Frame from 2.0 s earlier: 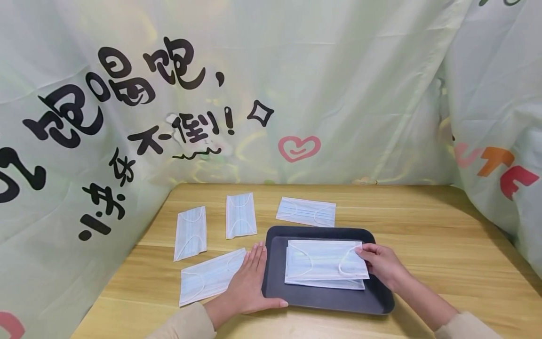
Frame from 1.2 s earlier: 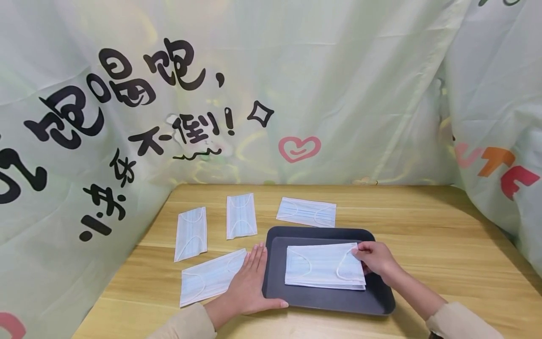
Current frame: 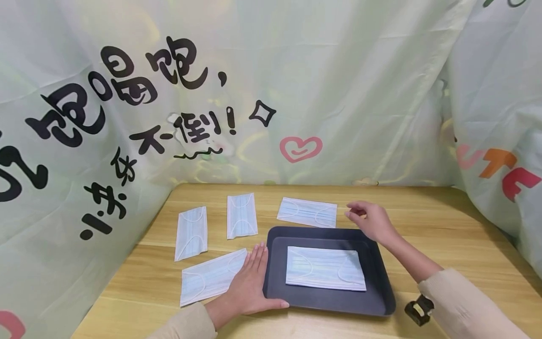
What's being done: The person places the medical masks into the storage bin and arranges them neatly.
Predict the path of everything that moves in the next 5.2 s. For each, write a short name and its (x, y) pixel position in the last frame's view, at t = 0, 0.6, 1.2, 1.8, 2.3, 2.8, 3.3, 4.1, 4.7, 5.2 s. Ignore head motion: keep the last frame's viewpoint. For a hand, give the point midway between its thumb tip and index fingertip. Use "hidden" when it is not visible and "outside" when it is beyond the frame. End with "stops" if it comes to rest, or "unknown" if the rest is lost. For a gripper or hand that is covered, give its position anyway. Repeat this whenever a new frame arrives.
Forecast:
light blue medical mask: (307, 213) (307, 213) (307, 213) (307, 213) (308, 212) (309, 211) (313, 206) (318, 198) (325, 196) (329, 202)
right hand: (353, 210) (339, 192) (343, 197) (337, 200) (337, 210) (340, 207) (341, 195) (344, 188) (352, 186) (357, 190)

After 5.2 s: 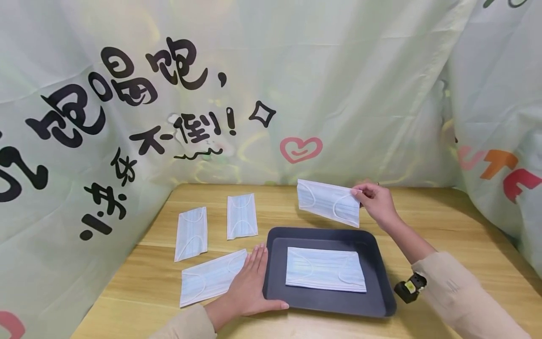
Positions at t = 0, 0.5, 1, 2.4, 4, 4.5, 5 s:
light blue medical mask: (329, 202) (330, 211) (335, 218) (330, 255) (327, 266) stops
right hand: (357, 191) (359, 199) (365, 207) (359, 240) (356, 248) (355, 252) (358, 246)

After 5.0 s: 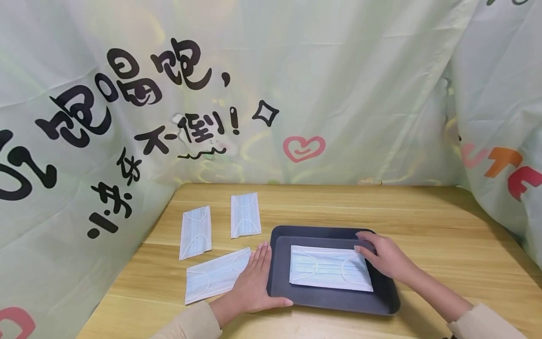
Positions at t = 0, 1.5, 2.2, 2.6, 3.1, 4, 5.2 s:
right hand: (361, 244) (383, 283) stops

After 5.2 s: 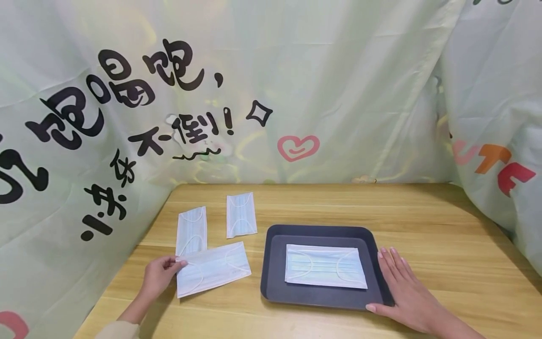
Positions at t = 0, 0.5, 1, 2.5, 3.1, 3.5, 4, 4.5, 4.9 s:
light blue medical mask: (213, 269) (214, 264) (216, 252) (260, 250) (283, 251) (299, 252) (319, 258) (326, 263) (326, 265)
left hand: (186, 264) (185, 254) (188, 241) (236, 241) (257, 240) (274, 239) (293, 241) (302, 246) (300, 247)

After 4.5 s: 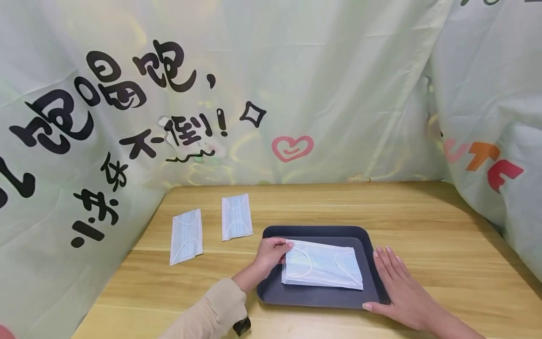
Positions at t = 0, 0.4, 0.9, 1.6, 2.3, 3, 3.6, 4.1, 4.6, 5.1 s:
left hand: (298, 247) (296, 248) (290, 243) (258, 220) (231, 227) (229, 232) (229, 234) (230, 235) (228, 234) (225, 225)

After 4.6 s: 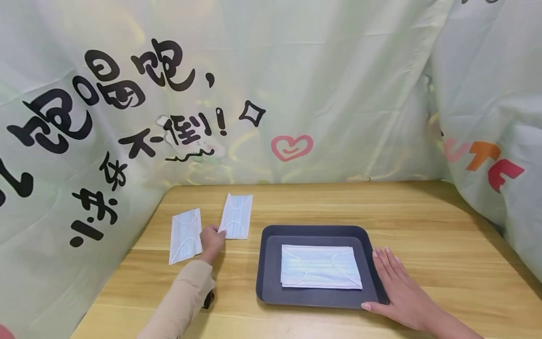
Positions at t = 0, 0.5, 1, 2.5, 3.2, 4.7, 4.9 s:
light blue medical mask: (236, 217) (236, 215) (236, 212) (249, 214) (281, 239) (320, 265) (320, 266)
left hand: (228, 233) (225, 225) (223, 215) (224, 208) (256, 232) (297, 250) (296, 249)

